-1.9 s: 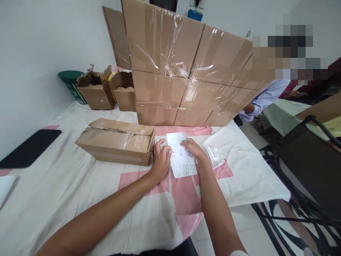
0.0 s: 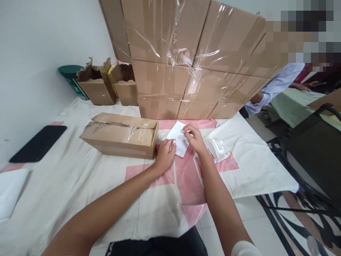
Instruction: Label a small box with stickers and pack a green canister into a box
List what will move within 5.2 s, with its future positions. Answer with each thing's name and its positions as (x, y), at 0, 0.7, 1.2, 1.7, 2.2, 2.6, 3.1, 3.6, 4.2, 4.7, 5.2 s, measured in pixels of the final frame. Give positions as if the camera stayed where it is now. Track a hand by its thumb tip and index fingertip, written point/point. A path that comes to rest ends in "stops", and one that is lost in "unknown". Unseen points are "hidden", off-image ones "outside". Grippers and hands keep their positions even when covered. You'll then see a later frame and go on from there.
small taped cardboard box: (121, 136) (121, 136) (127, 136) (130, 138) (130, 139) (132, 140) (132, 140) (131, 140) (128, 139) (123, 139) (230, 104)
white sticker sheet: (178, 139) (179, 138) (180, 137) (179, 135) (179, 135) (176, 136) (176, 134) (171, 136) (171, 136) (171, 136) (163, 151)
left hand: (174, 145)/(176, 145) (177, 147)/(181, 146) (142, 122)/(142, 119) (145, 127)/(146, 125) stops
right hand: (184, 132)/(185, 135) (181, 136)/(181, 137) (160, 149)/(161, 151) (158, 154)/(158, 157) (155, 153)/(156, 155) (157, 148)/(166, 147) (156, 149)/(164, 146) (154, 151)/(158, 144) (151, 158)/(156, 144) (142, 171)/(162, 130) (228, 138)/(234, 129)

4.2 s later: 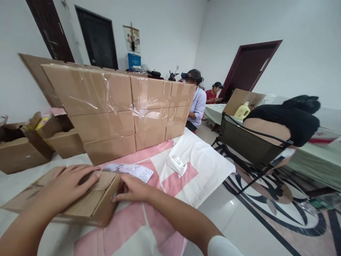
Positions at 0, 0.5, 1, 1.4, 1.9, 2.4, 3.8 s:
small taped cardboard box: (72, 198) (62, 201) (165, 130) (202, 135) (192, 128) stops
white sticker sheet: (129, 171) (129, 171) (123, 191) (126, 191) (125, 187) (175, 175) (175, 175)
long cardboard box with torn flaps: (21, 148) (21, 148) (21, 148) (21, 148) (21, 148) (21, 148) (12, 146)
right hand: (109, 207)/(114, 186) (97, 231)/(118, 168) (172, 154)/(177, 145) (201, 144)/(218, 140) (196, 146)/(196, 145) (78, 164)/(80, 163) (38, 148)/(38, 148)

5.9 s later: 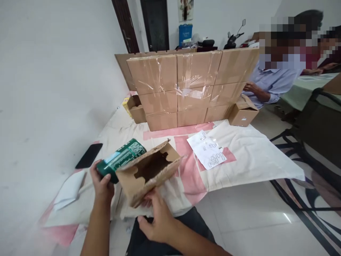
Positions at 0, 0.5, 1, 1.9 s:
green canister: (121, 160) (97, 155) (116, 204) (146, 177)
long cardboard box with torn flaps: (149, 171) (149, 176) (164, 192) (148, 179)
left hand: (110, 171)/(102, 158) (83, 173)/(69, 155) (69, 223)/(102, 169) (137, 187)/(144, 161)
right hand: (141, 220)/(142, 201) (169, 213)/(165, 208) (185, 179)/(183, 164) (173, 168)/(168, 156)

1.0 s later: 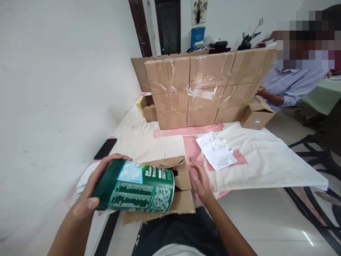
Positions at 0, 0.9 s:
green canister: (134, 187) (157, 170)
long cardboard box with torn flaps: (173, 186) (159, 173)
left hand: (101, 195)/(122, 158) (149, 178)/(156, 156)
right hand: (194, 175)/(192, 162) (183, 164)/(178, 152)

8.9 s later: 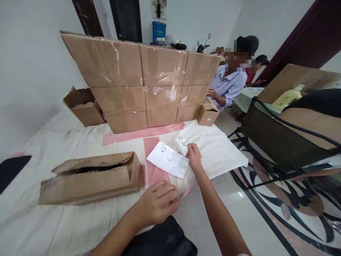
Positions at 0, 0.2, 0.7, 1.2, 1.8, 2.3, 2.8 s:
white tape dispenser: (181, 146) (183, 145) (179, 140) stops
left hand: (170, 198)/(175, 202) (190, 165)/(196, 165) (186, 154)/(191, 145) (185, 152)/(189, 143) stops

